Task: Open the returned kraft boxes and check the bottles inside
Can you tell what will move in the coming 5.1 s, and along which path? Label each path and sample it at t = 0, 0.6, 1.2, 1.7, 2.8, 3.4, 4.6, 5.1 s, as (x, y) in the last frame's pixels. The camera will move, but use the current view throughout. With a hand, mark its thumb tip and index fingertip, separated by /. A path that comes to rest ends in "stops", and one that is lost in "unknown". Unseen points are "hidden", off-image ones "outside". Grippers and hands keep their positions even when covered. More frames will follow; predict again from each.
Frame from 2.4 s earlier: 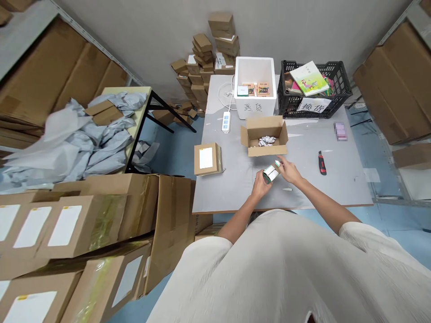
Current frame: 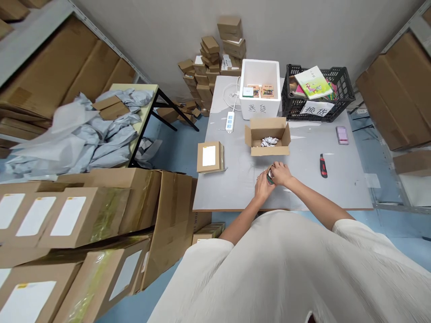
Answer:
green and white product box: (271, 176) (261, 176) (259, 172) stops
light green bottle: hidden (267, 168) (276, 161) (280, 166) (281, 161) (281, 161) (270, 158) (262, 155)
left hand: (274, 182)/(269, 170) (268, 179)/(261, 167) (263, 180)/(252, 165) (282, 173)/(277, 162) (285, 168)/(280, 159) (284, 170)/(278, 163) (270, 172)/(264, 156) (256, 166)/(247, 155)
right hand: (273, 178)/(271, 171) (272, 171)/(269, 163) (284, 155)/(283, 145) (285, 152)/(285, 145) (289, 149)/(284, 145) (283, 152)/(281, 149) (273, 174)/(273, 141) (267, 158)/(268, 140)

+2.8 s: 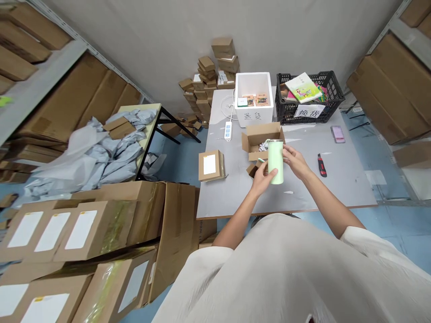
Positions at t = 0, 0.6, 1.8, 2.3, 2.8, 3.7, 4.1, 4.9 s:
light green bottle: (275, 162) (275, 162) (264, 160) (257, 158) (256, 167) (259, 172) (259, 173) hidden
left hand: (279, 169)/(275, 161) (278, 170)/(274, 165) (266, 174)/(259, 159) (253, 170)/(244, 159) (263, 179)/(255, 169) unknown
right hand: (281, 150)/(277, 147) (275, 153)/(275, 151) (266, 174)/(264, 144) (261, 160)/(260, 144) (259, 170)/(252, 157) (265, 177)/(255, 167) (263, 179)/(257, 171) (266, 165)/(265, 162)

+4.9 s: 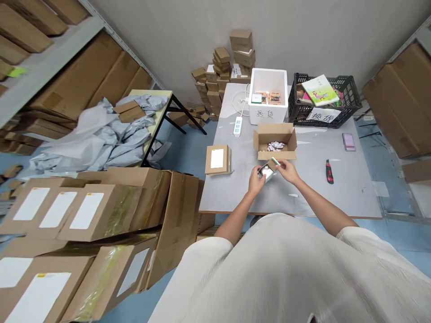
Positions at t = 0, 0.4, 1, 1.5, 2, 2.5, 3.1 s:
green and white product box: (268, 171) (265, 173) (264, 174) (266, 175) (268, 178) (284, 142) (271, 83)
left hand: (265, 175)/(263, 168) (266, 179)/(262, 171) (260, 174)/(259, 174) (261, 177)/(259, 174) (261, 178)/(262, 176) (257, 176)/(257, 175) (252, 172)/(254, 170)
right hand: (276, 166)/(274, 162) (268, 176)/(267, 171) (266, 182)/(264, 175) (266, 183)/(265, 176) (270, 183)/(269, 176) (290, 146)/(292, 133) (271, 88)/(274, 77)

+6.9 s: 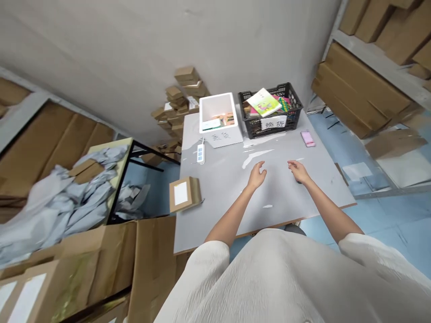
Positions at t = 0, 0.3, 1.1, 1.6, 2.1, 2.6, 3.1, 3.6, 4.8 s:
taped kraft box with white label: (185, 194) (185, 194) (190, 192) (235, 181) (252, 181) stops
left hand: (264, 170)/(266, 162) (228, 184)/(229, 175) (185, 208)/(180, 202) (226, 195)/(223, 186) (240, 187)/(233, 182) (235, 185)/(231, 181) (234, 182)/(230, 178) (231, 183)/(228, 180) (227, 184)/(229, 182)
right hand: (289, 165)/(286, 163) (252, 175)/(251, 173) (189, 202)/(189, 196) (232, 194)/(237, 185) (261, 180)/(264, 171) (259, 181)/(262, 173) (255, 175)/(259, 167) (258, 174)/(260, 169) (263, 171)/(261, 173)

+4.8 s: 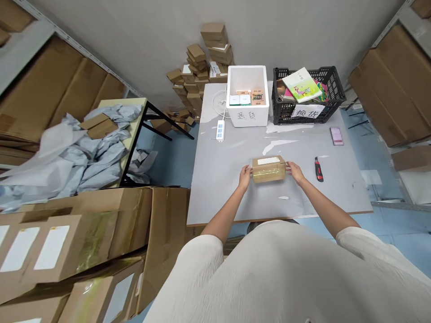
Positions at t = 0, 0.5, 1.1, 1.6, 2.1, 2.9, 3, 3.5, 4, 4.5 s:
taped kraft box with white label: (269, 170) (269, 179) (270, 173) (271, 173) (262, 171) (262, 170) (264, 171) (260, 170) (248, 173) (264, 174)
left hand: (249, 167)/(250, 165) (251, 175)/(253, 176) (253, 166)/(251, 164) (257, 173)/(258, 167) (256, 170)/(247, 167) (255, 171)/(250, 163) (256, 172)/(252, 164) (263, 173)/(261, 165) (235, 172)/(231, 169) (251, 173)/(251, 171)
right hand: (288, 162)/(284, 163) (285, 174)/(283, 179) (286, 165)/(283, 167) (287, 168)/(283, 171) (276, 169)/(275, 167) (270, 171)/(271, 165) (272, 171)/(273, 166) (275, 167)/(272, 166) (262, 178)/(261, 176) (279, 176)/(279, 173)

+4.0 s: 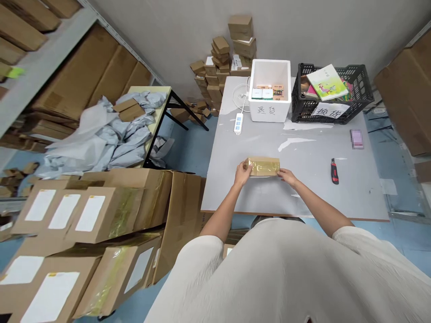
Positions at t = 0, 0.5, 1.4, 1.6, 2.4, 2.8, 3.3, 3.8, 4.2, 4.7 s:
taped kraft box with white label: (263, 167) (279, 169) (277, 169) (277, 169) (276, 171) stops
red and black utility knife: (334, 171) (334, 171) (332, 167) (332, 167) (283, 166) (277, 168) (276, 167) (275, 167) (276, 167) (278, 166)
left hand: (252, 164)/(247, 161) (266, 167)/(266, 165) (265, 171)/(261, 163) (264, 172)/(260, 164) (265, 171)/(265, 163) stops
right hand: (277, 173)/(276, 171) (293, 173)/(293, 170) (327, 172)/(333, 170) (327, 173)/(332, 170) (286, 168)/(284, 167) (280, 169)/(280, 169) stops

